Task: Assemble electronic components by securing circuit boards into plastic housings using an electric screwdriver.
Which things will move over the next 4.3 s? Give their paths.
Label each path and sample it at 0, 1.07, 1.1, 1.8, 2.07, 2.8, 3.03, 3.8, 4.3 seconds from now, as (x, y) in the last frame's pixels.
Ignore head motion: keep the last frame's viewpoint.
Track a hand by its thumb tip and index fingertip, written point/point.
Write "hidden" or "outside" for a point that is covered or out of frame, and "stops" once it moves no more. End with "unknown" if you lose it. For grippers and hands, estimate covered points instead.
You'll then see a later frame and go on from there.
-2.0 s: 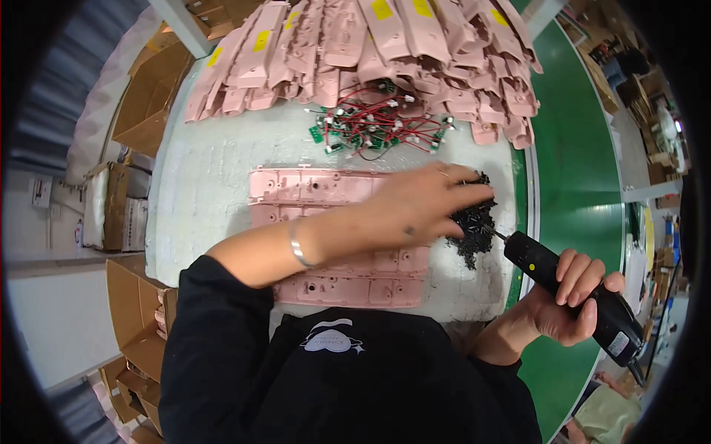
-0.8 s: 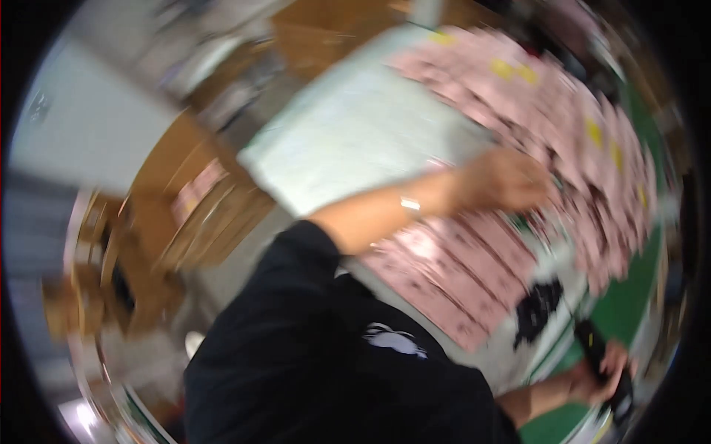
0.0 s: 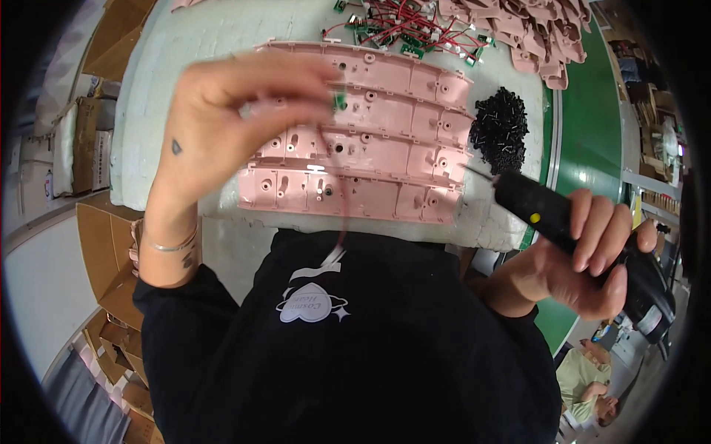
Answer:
black electric screwdriver: (583, 242) (407, 298) (404, 298) (483, 332) (597, 247) (588, 229) (597, 243) (621, 263) (619, 268)
green circuit board with red wire: (337, 102) hidden hidden (335, 195) (344, 189) stops
left hand: (305, 109)/(310, 91) (320, 208)/(333, 197) (321, 208)/(333, 197) (326, 201)/(328, 193) (336, 226)/(348, 170) (344, 204)/(370, 139) (409, 191)/(444, 141) (524, 174)/(535, 167) (532, 177)/(539, 166)
right hand: (613, 288)/(648, 239) (375, 332)/(418, 304) (371, 335)/(411, 307) (424, 355)/(471, 338) (603, 238)/(623, 214) (589, 216)/(601, 202) (602, 236)/(617, 219) (628, 292)/(651, 270) (628, 298)/(653, 278)

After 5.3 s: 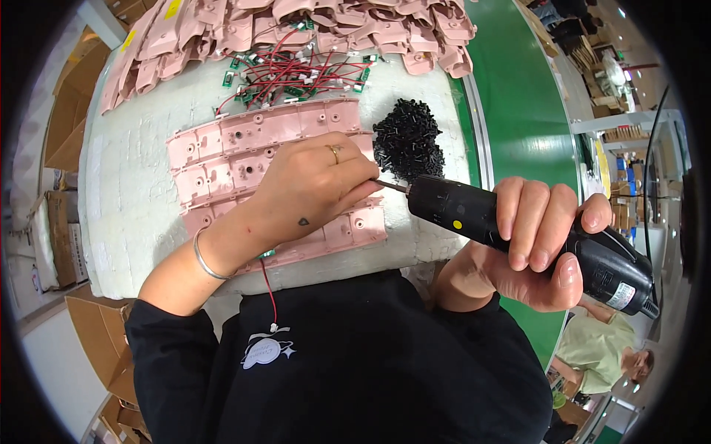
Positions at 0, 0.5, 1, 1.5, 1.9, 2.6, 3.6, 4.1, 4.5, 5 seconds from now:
black electric screwdriver: (533, 235) (518, 258) (401, 302) (274, 334) (244, 335) (334, 325) (324, 344) (282, 337) (246, 339) (355, 321)
left hand: (370, 188)/(366, 176) (364, 197)/(359, 182) (259, 227)/(251, 218) (261, 264)/(254, 254) (262, 264)/(252, 254) (271, 263)/(258, 248) (267, 276)/(254, 262) (263, 265)/(259, 249) (257, 257)/(256, 241) (267, 258)/(268, 242)
right hand: (562, 277)/(597, 220) (545, 299)/(581, 249) (433, 372)/(476, 327) (285, 368)/(275, 338) (246, 359)/(242, 337) (384, 400)/(396, 366) (356, 435)/(382, 414) (286, 368)/(289, 344) (246, 371)/(244, 350) (302, 334)/(297, 314)

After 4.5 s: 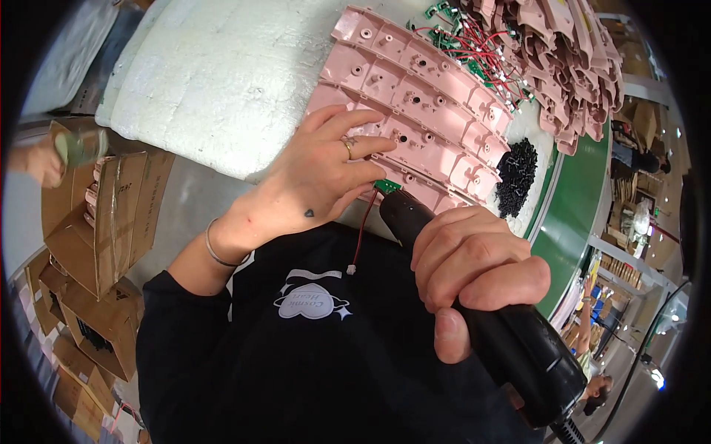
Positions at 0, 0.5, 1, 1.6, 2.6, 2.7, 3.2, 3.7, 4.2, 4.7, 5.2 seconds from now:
black electric screwdriver: (483, 294) (532, 305) (581, 301) (569, 264) (589, 294) (587, 298) (576, 290) (578, 283) stops
green circuit board with red wire: (387, 186) (380, 200) (392, 194) stops
green circuit board with red wire: hidden hidden hidden hidden hidden hidden hidden (407, 18) (423, 6) outside outside
left hand: (364, 190)/(380, 175) (358, 196)/(373, 182) (366, 147)/(394, 139) (445, 193)/(467, 187) (517, 220)/(529, 209) (515, 224)/(528, 213) (446, 51)/(462, 48) (401, 21)/(409, 16) (500, 42)/(522, 39) outside outside
right hand: (424, 331)/(477, 306) (485, 303)/(524, 284) (587, 291)/(599, 283) (570, 248)/(579, 240) (592, 314)/(608, 302) (592, 315)/(606, 304) (587, 301)/(598, 292) (588, 287)/(596, 278) (592, 284)/(601, 273) (595, 291)/(611, 275) (597, 297)/(614, 280)

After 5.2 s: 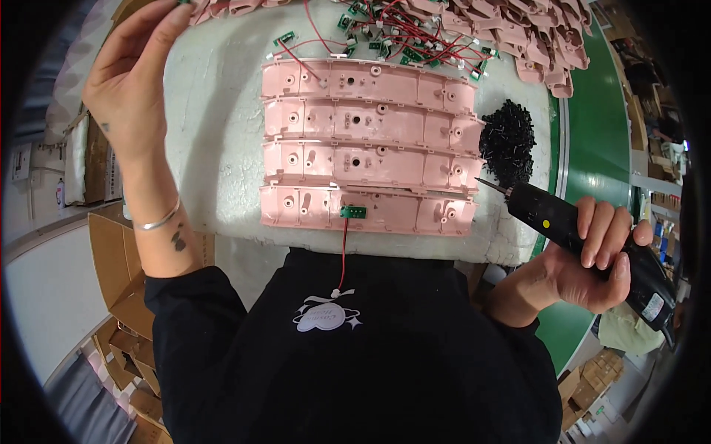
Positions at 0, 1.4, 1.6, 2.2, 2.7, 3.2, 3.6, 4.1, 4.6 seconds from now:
black electric screwdriver: (594, 246) (442, 246) (442, 271) (601, 251) (592, 243) (604, 270) (608, 273) (578, 258) (459, 217)
green circuit board with red wire: (184, 2) (373, 166) (368, 168) (359, 165) hidden hidden hidden hidden (363, 165)
left hand: (191, 22)/(191, 5) (351, 183)/(350, 175) (352, 191)/(356, 179) (345, 172)/(351, 164) (383, 174)/(395, 163) (508, 201)/(519, 193) (503, 200)/(504, 191) (423, 186)/(447, 170) (339, 173)/(341, 153)
right hand: (619, 267)/(638, 238) (390, 262)/(445, 236) (360, 264)/(396, 247) (606, 240)/(623, 222) (595, 229)/(608, 216) (623, 283)/(643, 261) (624, 306)/(647, 284) (589, 307)/(626, 278) (445, 244)/(486, 181)

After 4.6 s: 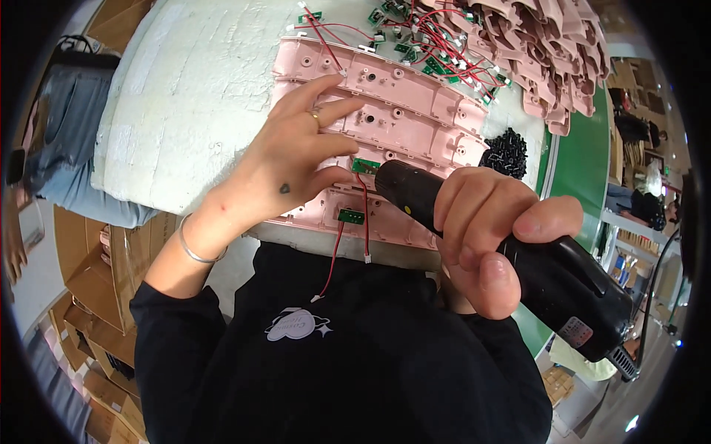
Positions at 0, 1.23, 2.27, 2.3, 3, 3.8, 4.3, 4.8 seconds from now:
black electric screwdriver: (505, 250) (576, 260) (590, 298) (591, 299) (594, 293) (594, 295) (593, 294) (505, 268)
left hand: (338, 171)/(347, 150) (327, 166)/(332, 150) (506, 214)/(518, 206) (508, 215)/(518, 207) (519, 206)/(524, 201) (515, 203)/(520, 203) (474, 179)/(479, 175) (331, 159)/(335, 146)
right hand: (483, 271)/(539, 224) (587, 264)/(616, 238) (597, 309)/(615, 293) (597, 310)/(616, 294) (602, 312)/(622, 298) (600, 318)/(620, 304) (603, 323)/(626, 305) (477, 291)/(541, 252)

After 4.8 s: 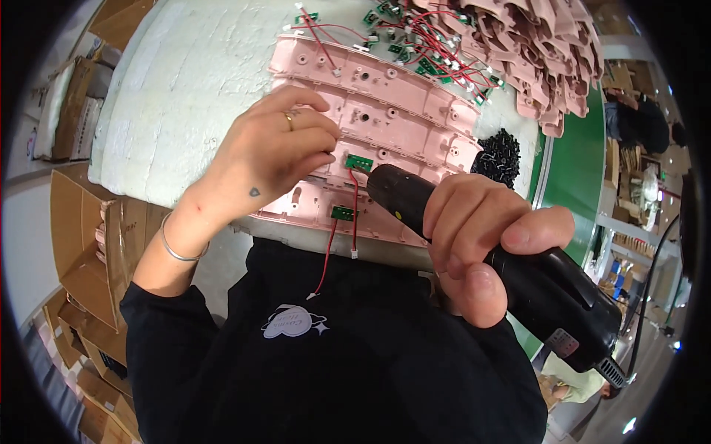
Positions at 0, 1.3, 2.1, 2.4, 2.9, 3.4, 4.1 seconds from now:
black electric screwdriver: (494, 255) (500, 245) (563, 284) (575, 263) (585, 264) (579, 261) (582, 258)
green circuit board with red wire: (309, 18) (309, 18) (309, 18) (309, 18) outside outside outside
left hand: (324, 155)/(328, 142) (343, 162)/(336, 156) (389, 193)/(405, 181) (376, 104)/(407, 67) outside outside outside
right hand: (467, 280)/(531, 238) (500, 289)/(557, 240) (585, 347)/(624, 311) (595, 307)/(625, 276) (596, 284)/(617, 262) (591, 283)/(617, 258) (587, 278)/(612, 248)

